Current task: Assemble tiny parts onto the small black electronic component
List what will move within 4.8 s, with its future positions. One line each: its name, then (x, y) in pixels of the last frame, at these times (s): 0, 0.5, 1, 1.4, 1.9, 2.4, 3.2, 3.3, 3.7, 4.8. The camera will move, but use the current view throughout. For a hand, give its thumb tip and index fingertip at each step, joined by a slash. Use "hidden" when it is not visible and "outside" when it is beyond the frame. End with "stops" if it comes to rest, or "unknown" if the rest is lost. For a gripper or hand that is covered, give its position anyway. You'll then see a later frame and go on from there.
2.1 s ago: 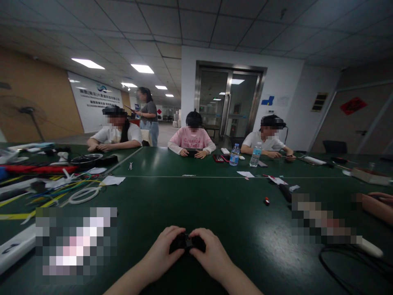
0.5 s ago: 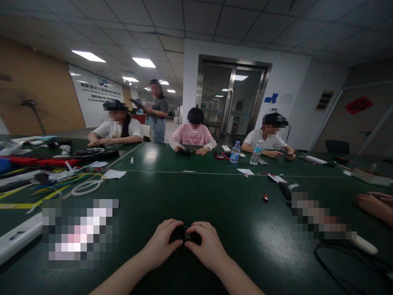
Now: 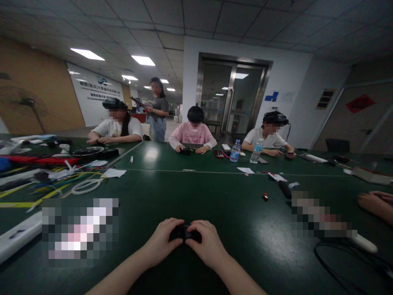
tiny dark square part: (188, 234) (191, 227) (206, 214) (215, 210) (213, 212) (209, 212) (187, 234) (187, 234) (188, 233) (187, 237)
left hand: (179, 241)/(184, 223) (179, 240)/(185, 223) (179, 242)/(184, 223) (178, 241)/(184, 222) (179, 242)/(184, 223) (179, 242)/(184, 223) (179, 241)/(185, 224) (179, 241)/(185, 224) (180, 240)/(186, 224) (182, 244)/(186, 231)
right hand: (188, 242)/(187, 233) (193, 232)/(192, 225) (207, 218)/(205, 209) (217, 210)/(214, 204) (216, 211)/(214, 205) (209, 215)/(209, 207) (188, 242)/(184, 232) (188, 242)/(184, 233) (191, 242)/(185, 228) (190, 242)/(184, 235)

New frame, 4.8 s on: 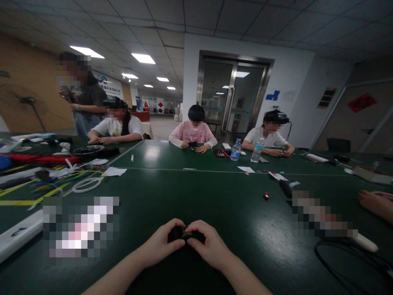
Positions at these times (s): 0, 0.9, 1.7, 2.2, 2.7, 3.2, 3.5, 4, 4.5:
tiny dark square part: (187, 235) (188, 233) (188, 237) (195, 225) (205, 217) (211, 214) (209, 216) (194, 229) (188, 238)
right hand: (191, 240)/(185, 233) (191, 239)/(187, 230) (189, 246)/(185, 235) (195, 230)/(194, 223) (206, 220)/(204, 214) (210, 216)/(209, 210) (207, 219)/(206, 211) (193, 235)/(192, 227) (189, 246)/(185, 236)

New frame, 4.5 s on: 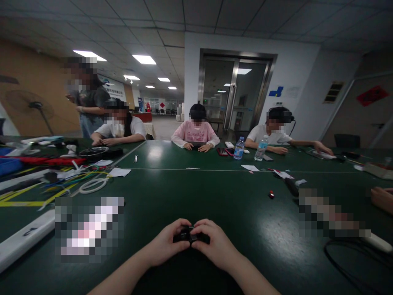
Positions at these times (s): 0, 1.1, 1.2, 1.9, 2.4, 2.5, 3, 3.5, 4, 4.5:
left hand: (189, 245)/(193, 228) (188, 241)/(190, 224) (187, 241)/(190, 223) (187, 238)/(189, 220) (187, 238)/(189, 221) (187, 238)/(188, 218) (188, 237)/(189, 222) (188, 239)/(189, 218) (189, 245)/(192, 226) (189, 245)/(191, 226)
right hand: (194, 246)/(190, 236) (197, 240)/(192, 226) (197, 239)/(192, 226) (197, 238)/(194, 222) (197, 238)/(194, 223) (198, 238)/(194, 222) (198, 239)/(194, 224) (198, 239)/(194, 224) (195, 246)/(191, 235) (195, 242)/(192, 236)

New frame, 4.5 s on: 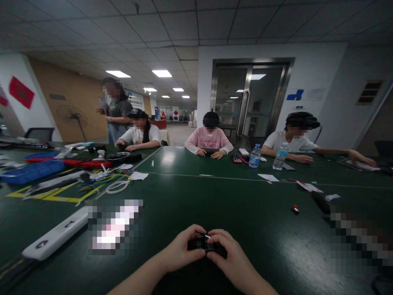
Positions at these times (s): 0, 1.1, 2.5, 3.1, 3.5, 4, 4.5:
tiny dark square part: (209, 245) (232, 226) (229, 228) (220, 233) (217, 236) (211, 241) (208, 246)
right hand: (210, 253)/(207, 246) (231, 229)/(230, 222) (228, 231)/(226, 224) (221, 239)/(220, 226) (217, 241)/(217, 233) (210, 248)/(209, 239) (208, 256)/(206, 244)

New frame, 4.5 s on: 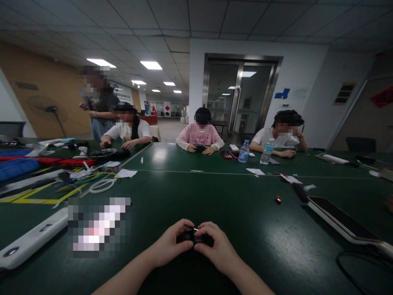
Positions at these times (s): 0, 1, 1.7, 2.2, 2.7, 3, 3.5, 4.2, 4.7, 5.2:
tiny dark square part: (197, 238) (196, 235) (196, 235) (196, 236) (197, 239) (197, 240) (197, 240) (198, 236) (209, 223) (218, 217)
left hand: (193, 246)/(195, 229) (193, 241)/(194, 225) (193, 243)/(194, 226) (193, 245)/(194, 224) (193, 248)/(196, 230) (193, 250)/(196, 232) (191, 248)/(196, 232) (192, 246)/(196, 229) (191, 239)/(193, 225) (191, 238)/(192, 223)
right hand: (197, 248)/(195, 237) (198, 241)/(194, 231) (200, 243)/(195, 229) (200, 243)/(195, 232) (198, 247)/(195, 237) (197, 250)/(195, 238) (198, 249)/(195, 239) (199, 245)/(197, 235) (211, 229)/(209, 220) (219, 221)/(218, 212)

